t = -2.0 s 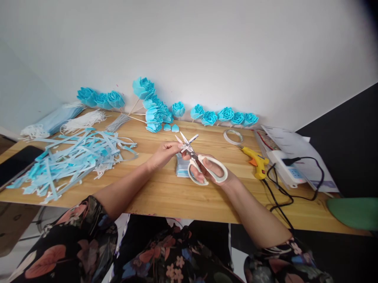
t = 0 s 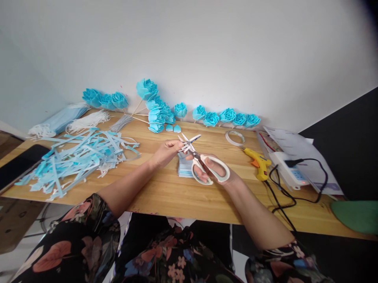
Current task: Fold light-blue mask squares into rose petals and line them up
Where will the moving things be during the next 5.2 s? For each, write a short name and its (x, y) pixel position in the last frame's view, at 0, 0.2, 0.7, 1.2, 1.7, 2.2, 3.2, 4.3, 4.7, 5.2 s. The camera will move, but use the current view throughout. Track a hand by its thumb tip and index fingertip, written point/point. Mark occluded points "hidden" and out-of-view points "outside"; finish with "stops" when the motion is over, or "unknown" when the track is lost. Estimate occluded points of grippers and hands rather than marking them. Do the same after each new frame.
thin roll of white tape: (191, 141) (192, 140) (191, 141) (186, 134) (185, 137) (189, 142) (190, 138) (185, 138) (188, 142) (188, 140)
left hand: (184, 144)/(185, 152) (184, 143)/(186, 152) (185, 144)/(187, 149) (181, 136)/(181, 143) (176, 130)/(180, 146) (183, 143)/(185, 154) (184, 144)/(187, 150) (176, 133)/(182, 149) (182, 142)/(182, 156) (180, 141)/(182, 155)

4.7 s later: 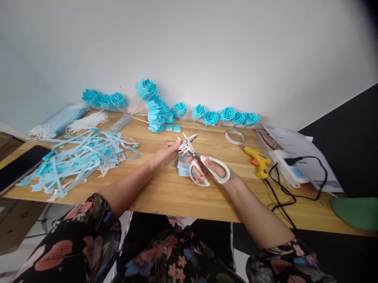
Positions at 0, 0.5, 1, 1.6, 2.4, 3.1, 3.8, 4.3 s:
white-handled scissors: (197, 158) (198, 157) (201, 154) (201, 155) (206, 150) (301, 182) (249, 191) (224, 194)
thin roll of white tape: (188, 141) (187, 140) (186, 137) (185, 136) (185, 137) (209, 143) (229, 144) (229, 144)
left hand: (181, 141)/(182, 155) (179, 140)/(182, 154) (181, 140)/(182, 151) (176, 139)/(182, 148) (183, 139)/(184, 149) (214, 158)/(208, 163) (238, 207)/(240, 190) (213, 205)/(220, 193)
right hand: (207, 160)/(188, 163) (205, 158)/(189, 163) (209, 154)/(193, 161) (207, 155)/(191, 160) (214, 151)/(192, 152) (306, 184)/(276, 167) (245, 190)/(234, 181) (228, 198)/(219, 187)

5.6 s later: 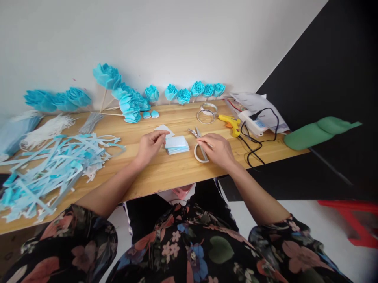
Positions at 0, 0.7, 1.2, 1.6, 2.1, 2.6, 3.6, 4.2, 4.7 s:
light-blue and white mask square: (164, 130) (160, 131) (161, 129) (157, 124) (158, 125) (159, 124) (159, 126) stops
left hand: (165, 135)/(169, 134) (149, 123)/(151, 121) (165, 131)/(163, 121) (161, 126)/(158, 122) (159, 126)/(156, 118) (160, 128)/(155, 118) (163, 130)/(158, 118) (166, 132)/(158, 117) (165, 134)/(158, 116)
right hand: (199, 142)/(196, 142) (164, 128)/(165, 129) (163, 128)/(155, 119) (177, 122)/(168, 120) (168, 129)/(167, 131) (172, 128)/(171, 129) (170, 130)/(171, 130) (171, 130)/(171, 131) (168, 134)/(166, 115)

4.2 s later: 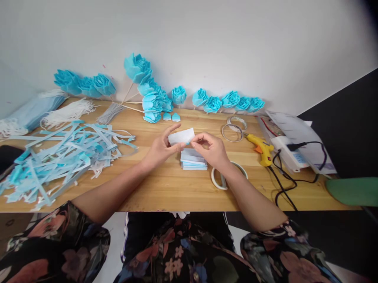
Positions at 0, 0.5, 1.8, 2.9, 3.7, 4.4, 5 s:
left hand: (186, 144)/(180, 124) (184, 146)/(181, 123) (185, 141)/(183, 149) (183, 141)/(183, 150) (187, 145)/(183, 155) (184, 140)/(185, 151) (186, 140)/(185, 152)
right hand: (192, 143)/(192, 144) (188, 147)/(190, 125) (187, 146)/(188, 126) (197, 144)/(186, 129) (187, 147)/(187, 127) stops

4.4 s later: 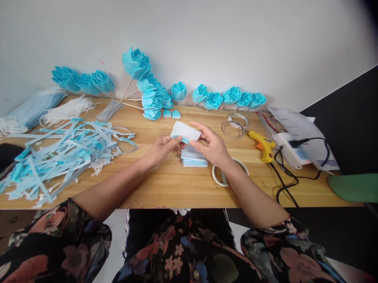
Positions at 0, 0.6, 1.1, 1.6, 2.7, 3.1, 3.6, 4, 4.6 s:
light-blue and white mask square: (185, 133) (186, 133) (186, 132) (186, 132) (188, 145) (189, 142) (182, 133) stops
left hand: (184, 136)/(186, 148) (186, 137)/(185, 148) (186, 135)/(189, 141) (183, 134)/(186, 135) (186, 145)/(180, 156) (189, 144)/(185, 151) (183, 132)/(180, 140) (184, 134)/(181, 140) (189, 139)/(186, 136)
right hand: (190, 142)/(190, 123) (189, 143)/(189, 123) (189, 142)/(189, 123) (189, 142)/(188, 124) (185, 143)/(186, 146) (191, 142)/(187, 140) (188, 147)/(177, 137) (185, 146)/(182, 147) (189, 139)/(188, 140)

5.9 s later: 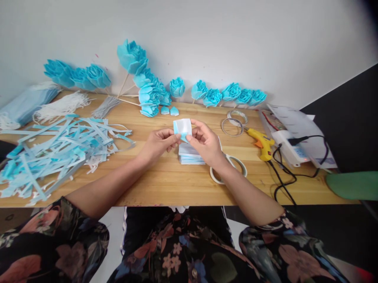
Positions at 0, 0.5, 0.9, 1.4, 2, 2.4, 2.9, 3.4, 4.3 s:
light-blue and white mask square: (182, 130) (187, 137) (187, 137) (185, 143) (181, 145) (180, 143) (179, 144) (179, 145) (188, 137)
right hand: (186, 137)/(187, 122) (184, 141)/(183, 124) (185, 138)/(185, 134) (188, 137)/(187, 135) (187, 141)/(180, 141) (187, 140)/(180, 137) (183, 141)/(183, 150) (180, 146)/(184, 152) (189, 138)/(194, 144)

